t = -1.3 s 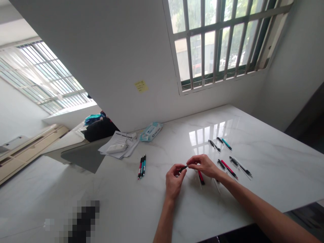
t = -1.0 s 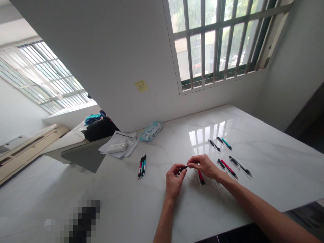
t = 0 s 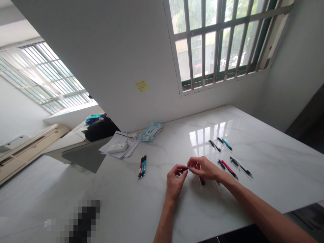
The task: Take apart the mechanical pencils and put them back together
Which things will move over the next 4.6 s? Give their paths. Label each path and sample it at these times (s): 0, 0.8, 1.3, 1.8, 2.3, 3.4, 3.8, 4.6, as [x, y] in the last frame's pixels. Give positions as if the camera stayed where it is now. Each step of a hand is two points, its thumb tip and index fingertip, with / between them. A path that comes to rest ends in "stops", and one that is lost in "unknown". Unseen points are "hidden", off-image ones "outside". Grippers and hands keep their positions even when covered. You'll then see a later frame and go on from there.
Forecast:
black pencil grip section: [184, 169] [183, 170] [176, 164] [183, 166] [179, 164] [186, 170] [186, 169] [185, 165]
red pencil barrel: [202, 180] [202, 180] [202, 180] [196, 177] [183, 176] [192, 171] stops
left hand: [188, 169]/[187, 168] [189, 170]/[187, 169] [179, 164]/[180, 163] [188, 169]/[188, 169] [185, 168]/[185, 167] [191, 171]/[190, 170] [190, 171]/[190, 169] [191, 167]/[190, 163]
right hand: [189, 170]/[187, 168] [189, 168]/[192, 173] [198, 183]/[190, 162] [200, 186]/[189, 165] [194, 187]/[186, 163] [191, 168]/[188, 168] [190, 168]/[187, 168] [193, 162]/[191, 160]

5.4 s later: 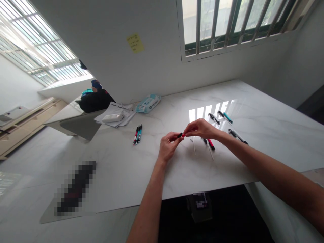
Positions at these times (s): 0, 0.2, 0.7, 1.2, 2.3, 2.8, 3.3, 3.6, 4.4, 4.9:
black pencil grip section: [180, 136] [183, 136] [168, 129] [171, 130] [176, 132] [177, 132] [166, 128] [170, 130] [174, 131] [174, 131]
red pencil barrel: [182, 136] [185, 137] [170, 131] [173, 131] [178, 134] [179, 133] [170, 132] [173, 132] [176, 132] [177, 133]
thin white lead tube: [194, 147] [194, 147] [194, 147] [191, 147] [184, 124] [183, 129] [169, 120] [176, 122] [183, 125] [185, 125]
small metal spring: [191, 140] [191, 140] [191, 140] [191, 140] [191, 140] [189, 141] [188, 141] [187, 132] [192, 121] [189, 120]
left hand: [185, 138]/[184, 136] [188, 138]/[187, 137] [173, 131]/[172, 129] [176, 132]/[175, 130] [181, 135]/[181, 133] [182, 134]/[181, 133] [172, 129]/[171, 127] [176, 131]/[175, 129] [179, 134]/[178, 132] [180, 134]/[179, 132]
right hand: [185, 136]/[184, 135] [187, 139]/[185, 135] [195, 141]/[192, 143] [190, 142]/[190, 144] [188, 119]/[185, 122] [183, 130]/[181, 132] [190, 140]/[189, 142] [188, 133]/[187, 134] [192, 117]/[194, 116] [190, 121]/[190, 116]

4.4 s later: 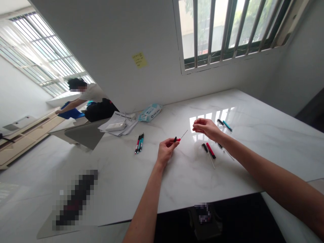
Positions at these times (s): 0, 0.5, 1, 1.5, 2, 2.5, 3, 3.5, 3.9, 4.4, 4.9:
black pencil grip section: [175, 140] [176, 140] [177, 141] [182, 144] [194, 126] [191, 128] [190, 132] [191, 132] [189, 134] [186, 139] [185, 139]
thin white lead tube: [184, 134] [186, 135] [185, 138] [190, 141] [178, 133] [181, 135] [182, 137] [182, 137] [182, 138] hidden hidden
small metal spring: [193, 130] [190, 128] [188, 135] hidden hidden hidden hidden hidden hidden hidden hidden
left hand: [180, 142]/[180, 140] [181, 143]/[180, 141] [182, 143]/[182, 141] [187, 145]/[186, 144] [174, 140]/[174, 139] [175, 141]/[175, 140] [176, 142]/[176, 141] [176, 142]/[176, 141] [176, 142]/[176, 141] [181, 144]/[182, 143] [182, 144]/[182, 143]
right hand: [193, 126]/[194, 125] [191, 129]/[191, 125] [188, 136]/[188, 134] [185, 144]/[184, 143] [194, 123]/[194, 122] [194, 129]/[191, 126] [194, 132]/[191, 132] [194, 132]/[190, 132] [193, 134]/[189, 134] [189, 139]/[185, 139] [187, 140]/[185, 138]

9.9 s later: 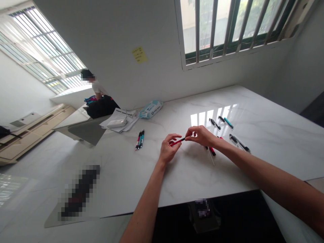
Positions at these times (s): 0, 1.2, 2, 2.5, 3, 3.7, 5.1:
red pencil barrel: [175, 143] [177, 140] [142, 136] [142, 136] [143, 136] hidden [143, 141]
black pencil grip section: [207, 148] [207, 148] [207, 148] [206, 144] [205, 141] [203, 137] [184, 137]
left hand: [181, 143]/[181, 137] [181, 140]/[183, 137] [143, 137]/[141, 134] [143, 137]/[141, 134] [145, 135]/[145, 131] [157, 132]/[157, 129] [186, 139]/[186, 136]
right hand: [185, 139]/[187, 139] [186, 135]/[187, 134] [204, 138]/[199, 130] [208, 148]/[198, 140] [207, 145]/[198, 139] [203, 145]/[197, 136] [188, 138]/[188, 135]

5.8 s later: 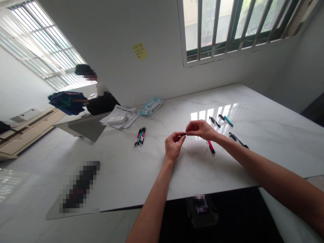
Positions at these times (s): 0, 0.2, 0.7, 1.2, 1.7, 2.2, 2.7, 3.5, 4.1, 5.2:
red pencil barrel: [211, 146] [211, 146] [211, 146] [211, 146] [211, 146] [211, 146] [211, 146] [204, 138] [191, 146] [185, 135]
left hand: [186, 136]/[185, 133] [186, 136]/[185, 134] [186, 136]/[184, 134] [187, 137]/[186, 135] [187, 137]/[186, 135] [186, 136]/[182, 130] [180, 131]/[179, 132] [180, 131]/[180, 135] [191, 138]/[192, 139] [187, 136]/[189, 133]
right hand: [186, 135]/[187, 132] [186, 134]/[187, 132] [187, 133]/[186, 134] [188, 132]/[191, 136] [188, 135]/[188, 135] [189, 135]/[189, 135] [215, 154]/[200, 134] [206, 147]/[196, 130] [193, 154]/[181, 135] [192, 130]/[193, 129]

